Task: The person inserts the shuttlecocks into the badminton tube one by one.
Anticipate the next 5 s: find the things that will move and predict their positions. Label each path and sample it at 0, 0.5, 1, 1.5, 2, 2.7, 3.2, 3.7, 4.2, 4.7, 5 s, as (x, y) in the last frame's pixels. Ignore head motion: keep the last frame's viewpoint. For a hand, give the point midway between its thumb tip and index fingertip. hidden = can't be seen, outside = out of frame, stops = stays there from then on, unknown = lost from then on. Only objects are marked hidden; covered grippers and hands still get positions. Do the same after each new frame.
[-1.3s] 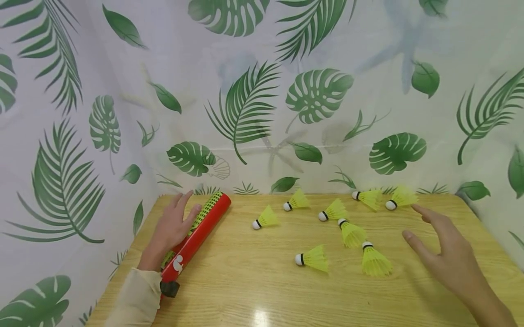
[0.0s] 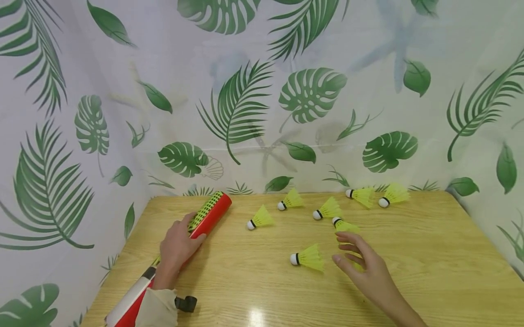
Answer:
red and yellow badminton tube: (171, 258) (187, 237) (205, 220) (216, 213) (222, 211) (223, 210) (222, 213) (222, 213) (223, 215) stops
yellow shuttlecock: (309, 258) (309, 258) (308, 259) (310, 259) (331, 239) (348, 209) (346, 188) (332, 170) (303, 168) (284, 175) (281, 176)
left hand: (213, 218) (222, 202) (235, 197) (241, 197) (245, 196) (244, 197) (244, 200) (244, 201) stops
right hand: (336, 237) (323, 242) (317, 247) (321, 245) (342, 230) (366, 207) (366, 189) (354, 174) (324, 172) (301, 177) (295, 182)

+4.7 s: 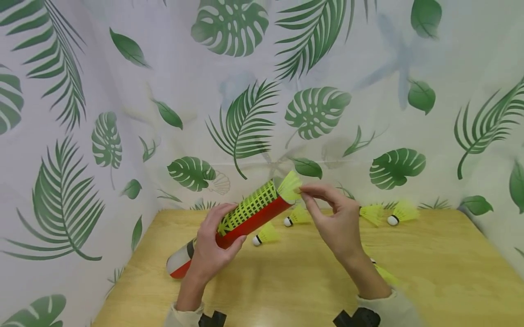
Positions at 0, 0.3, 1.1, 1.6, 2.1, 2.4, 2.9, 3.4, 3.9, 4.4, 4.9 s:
yellow shuttlecock: (266, 235) (266, 235) (266, 235) (266, 235) (266, 235) (266, 235) (266, 235) (269, 233) (286, 221) (307, 201) (324, 189)
right hand: (306, 191) (300, 196) (294, 205) (297, 202) (301, 203) (292, 211) (282, 224) (284, 225) (301, 214) (326, 201) (346, 195)

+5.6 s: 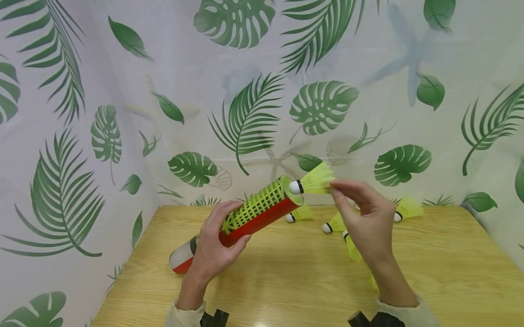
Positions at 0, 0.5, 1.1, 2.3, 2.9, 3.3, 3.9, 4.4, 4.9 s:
yellow shuttlecock: (313, 182) (300, 188) (296, 189) (294, 191) hidden hidden hidden hidden hidden
yellow shuttlecock: (386, 277) (386, 277) (386, 277) (386, 277) (386, 277) (386, 277) (382, 273) (381, 271) (387, 265)
right hand: (335, 187) (318, 190) (307, 197) (302, 201) (342, 210) (368, 237) (383, 264) (386, 260) (394, 254)

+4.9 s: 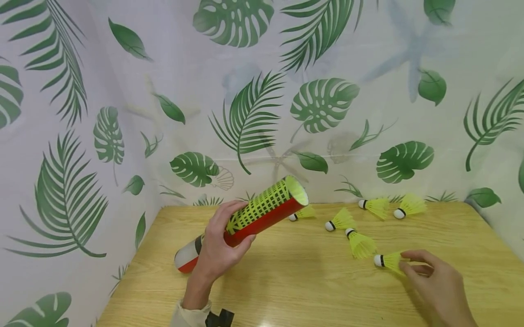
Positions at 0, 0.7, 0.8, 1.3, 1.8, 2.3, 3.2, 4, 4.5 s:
yellow shuttlecock: (391, 262) (393, 245) (393, 243) (386, 228) (376, 211) (361, 194) (327, 189) (308, 192) (305, 190)
right hand: (397, 251) (402, 237) (403, 235) (399, 223) (390, 209) (378, 196) (343, 191) (319, 197) (313, 200)

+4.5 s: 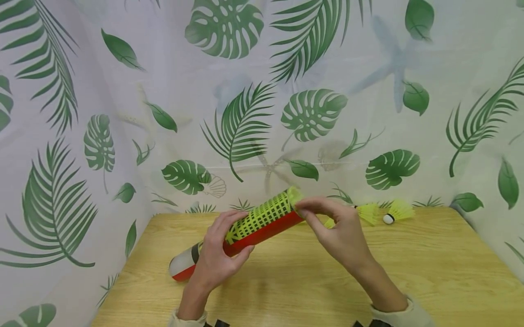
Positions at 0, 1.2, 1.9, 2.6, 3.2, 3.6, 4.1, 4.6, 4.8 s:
yellow shuttlecock: (349, 249) (349, 249) (349, 249) (349, 249) (346, 247) (350, 247) (357, 238) (358, 231) (358, 225)
right hand: (303, 207) (304, 207) (345, 221) (356, 234) (352, 235) (356, 235) (364, 229) (368, 223) (369, 219)

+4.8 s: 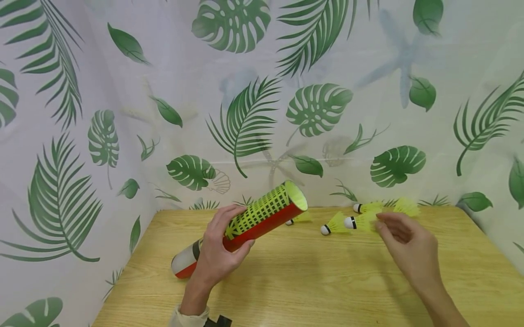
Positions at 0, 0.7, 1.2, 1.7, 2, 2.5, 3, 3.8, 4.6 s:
yellow shuttlecock: (363, 222) (358, 206) (349, 193) (328, 189) (316, 190) (305, 194) (302, 195) (297, 194) (297, 196)
right hand: (375, 216) (373, 202) (365, 194) (344, 190) (332, 191) (320, 196) (313, 199) (306, 204) (307, 205)

